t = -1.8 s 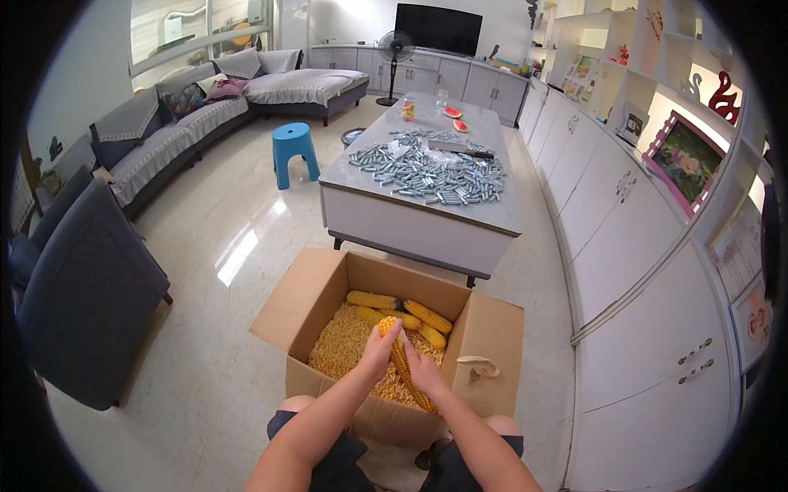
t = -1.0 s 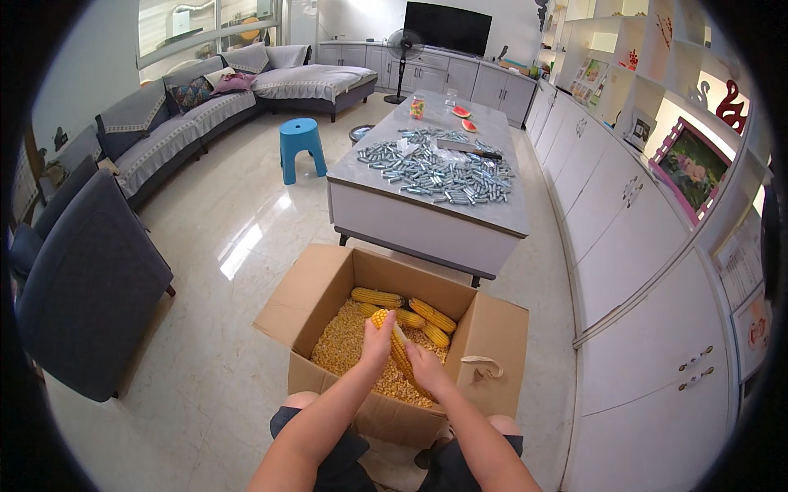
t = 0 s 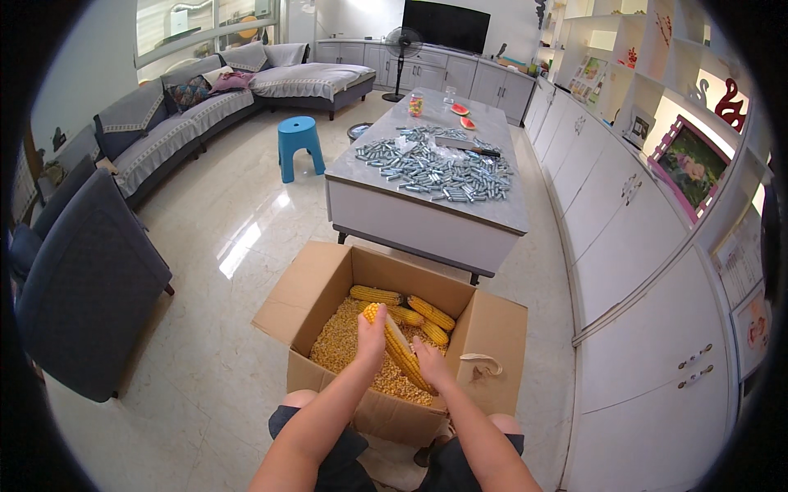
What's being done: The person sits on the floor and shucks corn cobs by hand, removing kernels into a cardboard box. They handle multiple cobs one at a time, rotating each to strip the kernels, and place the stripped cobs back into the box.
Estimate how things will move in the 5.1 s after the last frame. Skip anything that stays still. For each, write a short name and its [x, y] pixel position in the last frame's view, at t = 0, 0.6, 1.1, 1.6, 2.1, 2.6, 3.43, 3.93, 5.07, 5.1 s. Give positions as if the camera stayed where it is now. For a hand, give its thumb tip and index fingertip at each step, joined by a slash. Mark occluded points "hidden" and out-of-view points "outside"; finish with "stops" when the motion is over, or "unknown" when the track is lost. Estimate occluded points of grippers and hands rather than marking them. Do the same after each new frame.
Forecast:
partly shelled yellow corn cob: [399, 348] [394, 344] [391, 342] [384, 339] [384, 337] [384, 339] [383, 337] [396, 337] [394, 347] [394, 347]
left hand: [381, 305]/[380, 311] [375, 303]/[374, 307] [368, 300]/[368, 306] [356, 299]/[359, 305] [350, 297]/[356, 300] [350, 300]/[353, 305] [348, 300]/[354, 304] [374, 303]/[373, 298] [372, 303]/[374, 307] [373, 302]/[374, 307]
right hand: [415, 338]/[412, 348] [415, 342]/[414, 356] [415, 345]/[411, 355] [413, 350]/[409, 353] [426, 340]/[411, 355] [422, 346]/[416, 355] [427, 342]/[418, 339] [419, 348]/[417, 349] [404, 369]/[412, 371] [405, 369]/[412, 371]

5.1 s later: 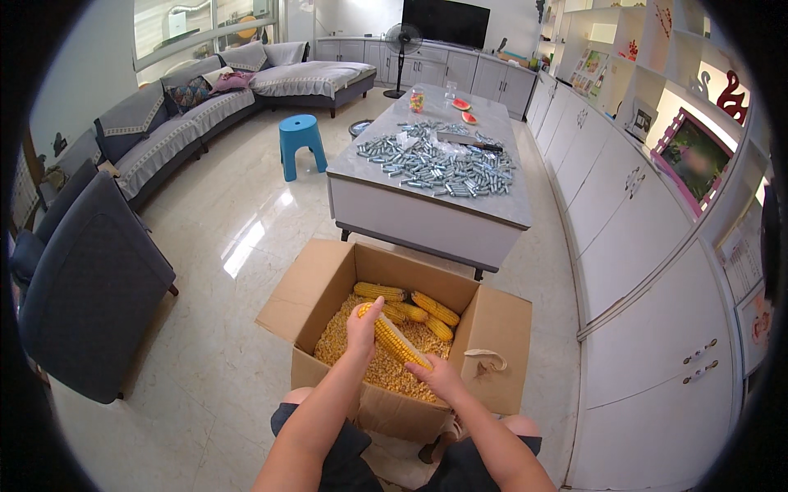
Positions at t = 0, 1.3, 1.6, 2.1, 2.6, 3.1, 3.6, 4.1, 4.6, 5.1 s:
left hand: [374, 299]/[376, 304] [364, 302]/[375, 308] [389, 313]/[381, 302] [395, 317]/[380, 304] [393, 315]/[368, 305] [392, 322]/[370, 309] [379, 310]/[377, 311] [384, 311]/[384, 310] [375, 309]/[376, 311] [364, 307]/[366, 308]
right hand: [408, 365]/[415, 367] [406, 365]/[417, 368] [412, 360]/[417, 369] [411, 358]/[418, 370] [403, 362]/[412, 373] [398, 359]/[406, 373] [398, 342]/[396, 352] [407, 334]/[398, 351] [406, 339]/[399, 351] [407, 343]/[399, 355]

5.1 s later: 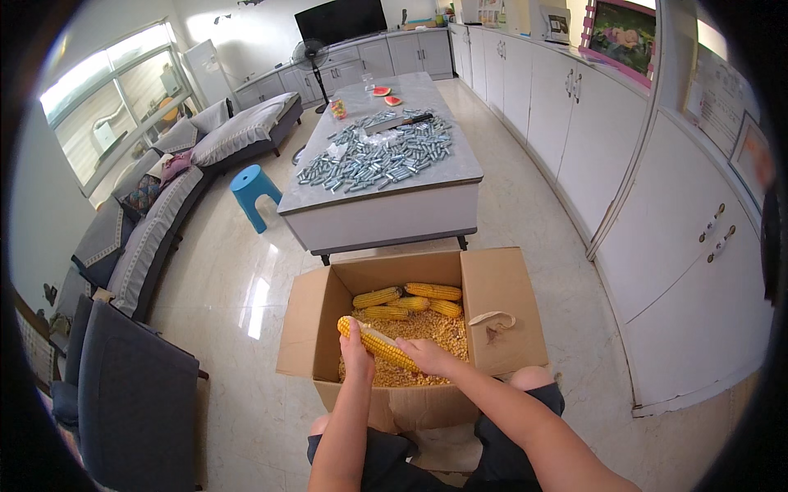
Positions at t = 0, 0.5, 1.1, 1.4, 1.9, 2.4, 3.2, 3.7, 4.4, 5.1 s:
left hand: [350, 321]/[354, 321] [340, 321]/[348, 323] [334, 322]/[346, 323] [334, 324]/[344, 322] [337, 324]/[346, 323] [330, 325]/[342, 323] [358, 323]/[351, 322] [345, 320]/[344, 319] [341, 319]/[344, 320] [338, 319]/[347, 321]
right hand: [398, 340]/[402, 353] [398, 340]/[400, 352] [409, 331]/[404, 349] [406, 338]/[405, 349] [409, 336]/[410, 352] [408, 337]/[398, 340] [397, 365]/[402, 346] stops

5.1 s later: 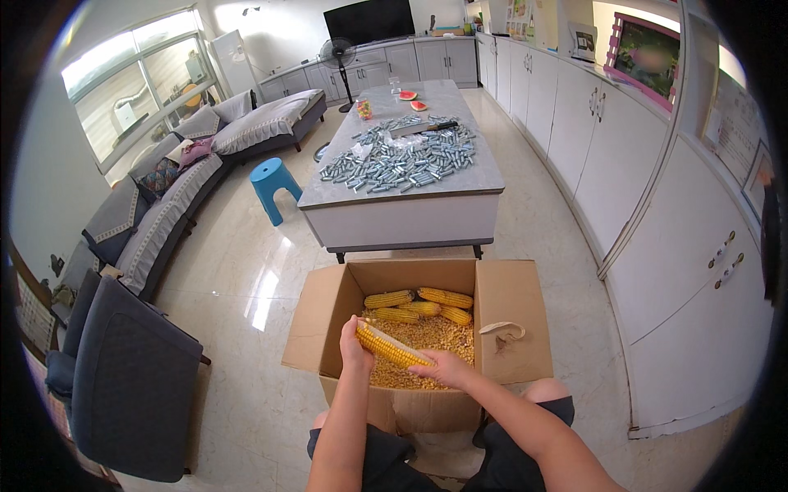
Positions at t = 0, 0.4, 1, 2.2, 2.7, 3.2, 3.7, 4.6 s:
partly shelled yellow corn cob: [390, 347] [390, 353] [394, 349] [408, 354] [405, 346] [403, 349] [392, 344] [386, 339]
left hand: [352, 316]/[361, 319] [356, 317]/[360, 323] [373, 320]/[364, 318] [391, 310]/[388, 315] [378, 302]/[379, 308] [374, 306]/[376, 314] [362, 303]/[365, 308] [352, 301]/[356, 310]
right hand: [411, 369]/[411, 359] [409, 376]/[410, 362] [411, 370]/[415, 361] [404, 333]/[403, 336] [410, 320]/[409, 341] [409, 327]/[411, 347] [404, 334]/[403, 346] [412, 334]/[416, 343]

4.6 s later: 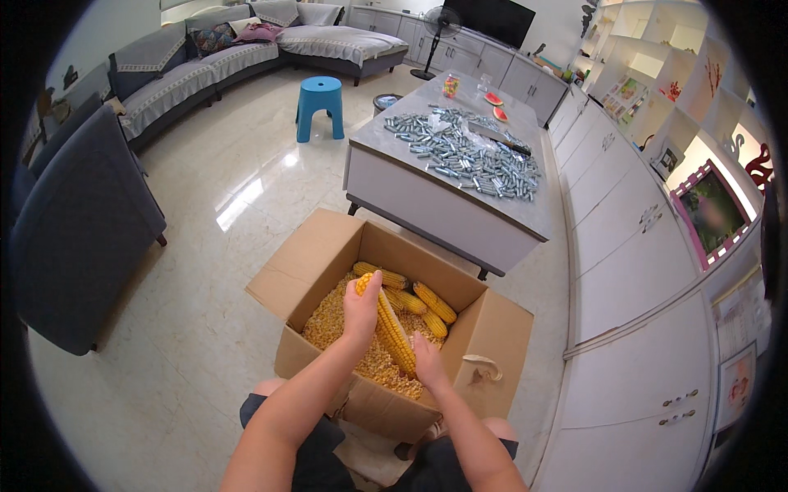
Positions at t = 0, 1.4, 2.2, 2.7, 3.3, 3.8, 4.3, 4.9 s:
partly shelled yellow corn cob: [388, 327] [381, 319] [390, 325] [401, 325] [396, 329] [398, 332] [404, 325] [415, 353]
left hand: [378, 273]/[373, 282] [352, 263]/[357, 272] [374, 271]/[372, 279] [387, 282]/[386, 278] [390, 282]/[386, 284] [383, 280]/[387, 286] [381, 279]/[386, 281] [415, 323]/[417, 322]
right hand: [415, 334]/[408, 341] [426, 334]/[411, 342] [419, 332]/[404, 340] [427, 333]/[416, 352] [422, 339]/[420, 357] [422, 340]/[417, 357] [426, 338]/[411, 359] [433, 319]/[419, 308]

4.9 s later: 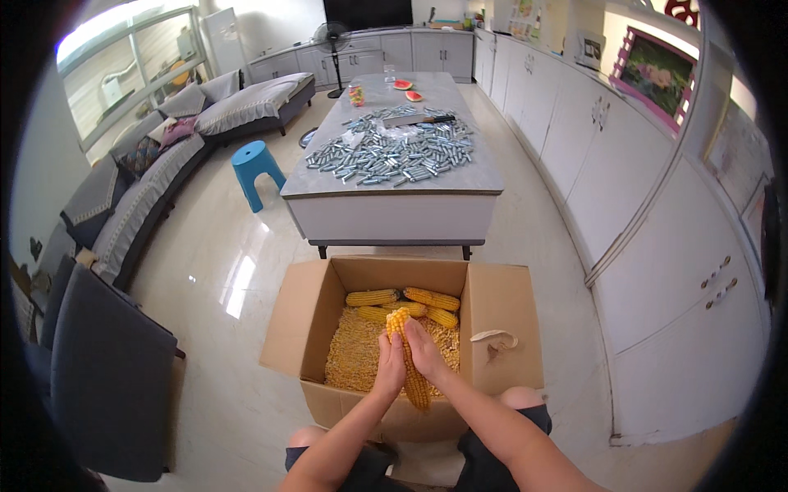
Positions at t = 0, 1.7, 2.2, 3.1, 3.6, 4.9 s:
left hand: [394, 335]/[400, 332] [394, 336]/[406, 330] [401, 336]/[413, 325] [391, 335]/[405, 327] [379, 322]/[386, 321] [365, 322]/[370, 332]
right hand: [409, 324]/[398, 318] [420, 314]/[404, 321] [429, 311]/[410, 311] [426, 309]/[409, 312] [401, 326]/[396, 324] [398, 336]/[397, 352]

